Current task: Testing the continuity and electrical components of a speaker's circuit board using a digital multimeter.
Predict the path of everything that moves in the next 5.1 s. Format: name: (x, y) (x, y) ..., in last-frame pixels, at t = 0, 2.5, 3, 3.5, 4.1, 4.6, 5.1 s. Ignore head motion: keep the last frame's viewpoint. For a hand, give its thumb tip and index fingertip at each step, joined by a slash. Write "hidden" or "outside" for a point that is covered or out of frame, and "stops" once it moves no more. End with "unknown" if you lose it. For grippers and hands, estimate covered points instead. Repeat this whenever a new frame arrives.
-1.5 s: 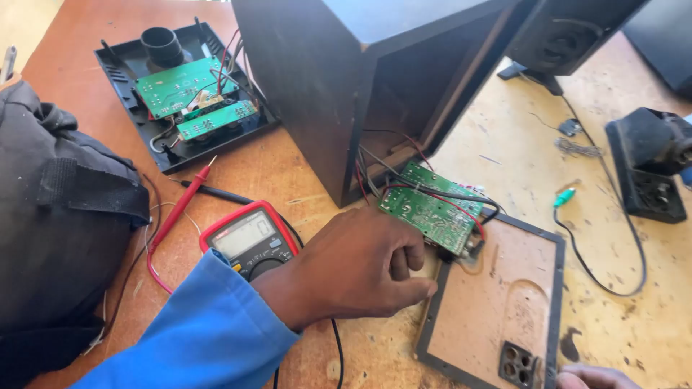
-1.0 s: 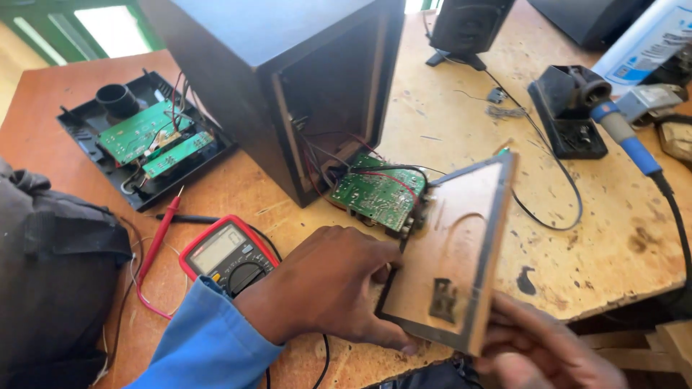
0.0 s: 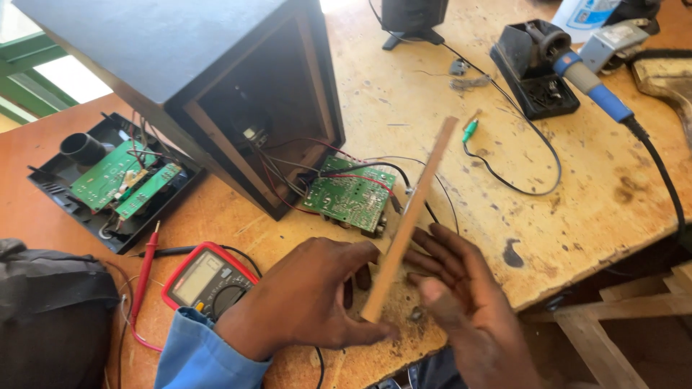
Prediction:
wooden speaker back panel: (411, 218) hidden (484, 213) (405, 237) stops
red multimeter probe: (146, 268) hidden hidden (198, 322) outside outside outside
black multimeter probe: (168, 252) (168, 252) (145, 237) (204, 358) (415, 306) (405, 361) (428, 324)
left hand: (398, 332)/(370, 284) (138, 270)/(144, 219) (118, 259)/(118, 205) (178, 328)/(161, 307) outside outside/(307, 385) outside/(295, 352)

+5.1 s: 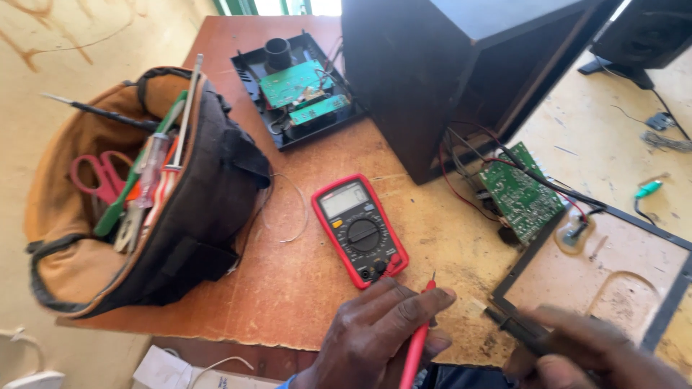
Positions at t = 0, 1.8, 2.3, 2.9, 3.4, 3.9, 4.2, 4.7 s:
red multimeter probe: (417, 337) (502, 245) (499, 252) (491, 237) (489, 238) (489, 242) (489, 249) (487, 252)
black multimeter probe: (530, 337) hidden (569, 250) (578, 241) (577, 242) (573, 239) (572, 242) (563, 242)
left hand: (449, 340)/(447, 293) (520, 237)/(511, 214) (515, 239)/(504, 218) (513, 227)/(506, 210) (513, 226)/(505, 213) (508, 228)/(504, 219) (507, 231)/(504, 222) (500, 232)/(498, 225)

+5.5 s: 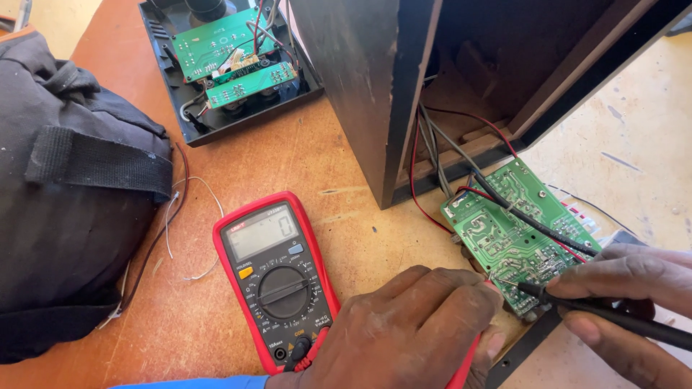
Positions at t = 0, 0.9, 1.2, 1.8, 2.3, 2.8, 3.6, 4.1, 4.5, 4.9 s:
wooden speaker back panel: (568, 365) (568, 365) (568, 365) (568, 365) (568, 365) (568, 365) outside outside outside (672, 345)
red multimeter probe: (469, 354) (473, 354) (472, 354) (470, 355) (470, 355) (467, 357) outside outside outside outside
black multimeter probe: (605, 313) (622, 292) (621, 292) (612, 313) (611, 310) (605, 308) outside outside outside outside
left hand: (494, 322)/(492, 306) (499, 330)/(496, 290) (501, 329)/(494, 290) (501, 333)/(489, 296) (500, 325)/(490, 299) (496, 326)/(486, 310) outside outside outside outside
right hand: (571, 323)/(549, 290) (591, 296)/(584, 272) (589, 295)/(583, 274) (580, 317)/(560, 287) (579, 317)/(557, 285) (570, 318)/(552, 286) outside outside outside outside

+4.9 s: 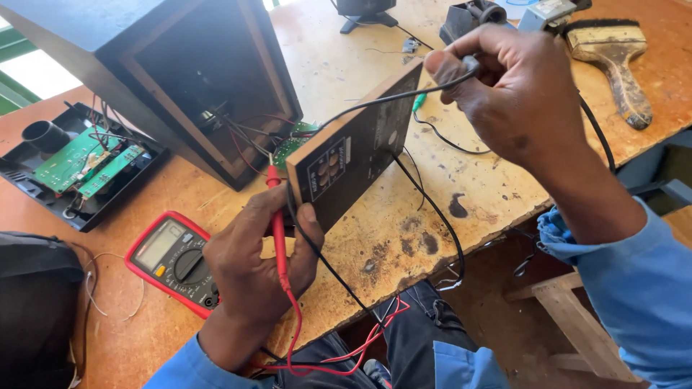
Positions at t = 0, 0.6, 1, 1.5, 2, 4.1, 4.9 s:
wooden speaker back panel: (355, 149) (348, 120) (358, 152) (373, 157) (369, 163) (307, 109) (307, 109)
red multimeter probe: (277, 218) (284, 219) (297, 227) (341, 252) (362, 245) (278, 207) (278, 194)
black multimeter probe: (467, 67) (431, 244) (506, 122) (523, 126) (447, 101) (386, 171) (345, 182)
left hand: (304, 208)/(290, 194) (318, 215)/(282, 186) (320, 221)/(298, 196) (367, 252)/(352, 216) (379, 273)/(378, 226) (290, 209)/(281, 173) (284, 193)/(287, 163)
right hand: (429, 59)/(439, 76) (374, 142)/(380, 135) (456, 133)/(432, 128) (485, 112)/(483, 109) (413, 123)/(422, 79) (369, 175)/(374, 156) (325, 179)/(336, 163)

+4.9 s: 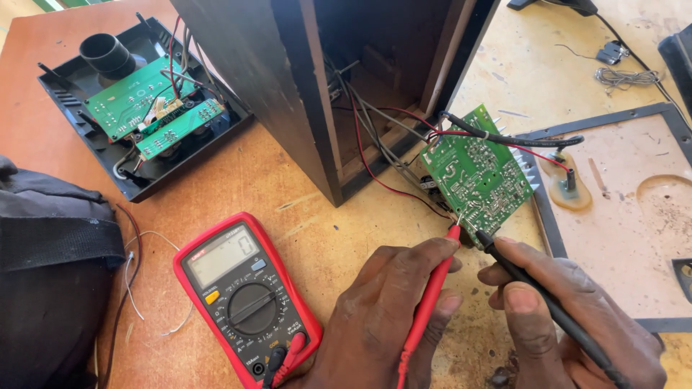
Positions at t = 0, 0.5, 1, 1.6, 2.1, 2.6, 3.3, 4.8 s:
red multimeter probe: (434, 286) (429, 282) (423, 282) (430, 272) (427, 271) (434, 271) hidden (581, 316)
black multimeter probe: (535, 290) (532, 289) (527, 287) (528, 279) (524, 278) (544, 274) (499, 274) (437, 210)
left hand: (452, 296)/(455, 235) (446, 290)/(445, 234) (441, 289)/(441, 232) (452, 278)/(446, 219) (448, 276)/(443, 217) (451, 272)/(455, 221) (525, 298)/(532, 279) (457, 210)/(456, 187)
right hand: (507, 278)/(509, 238) (506, 273)/(502, 237) (501, 272)/(498, 233) (505, 267)/(499, 226) (501, 271)/(496, 226) (535, 276)/(534, 239) (510, 299)/(531, 233) (568, 316)/(561, 298)

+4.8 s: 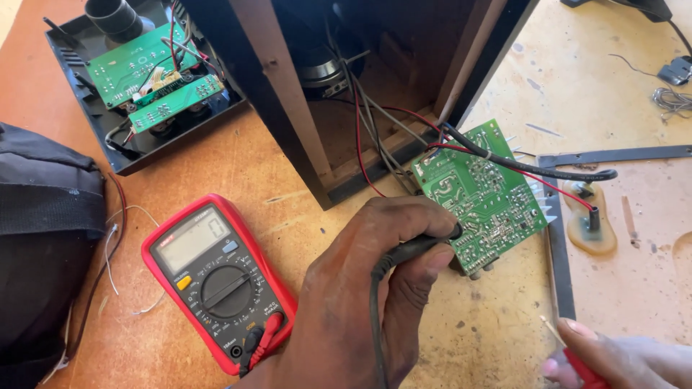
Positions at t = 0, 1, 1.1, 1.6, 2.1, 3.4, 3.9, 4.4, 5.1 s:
red multimeter probe: (578, 365) (528, 306) (528, 305) (523, 297) (522, 297) (523, 294) (518, 294) (514, 301) (514, 300)
right hand: (564, 362)/(559, 342) (514, 323)/(519, 263) (515, 326)/(517, 261) (515, 319)/(515, 257) (513, 321)/(512, 255) (514, 311)/(510, 255) (511, 322)/(511, 256) stops

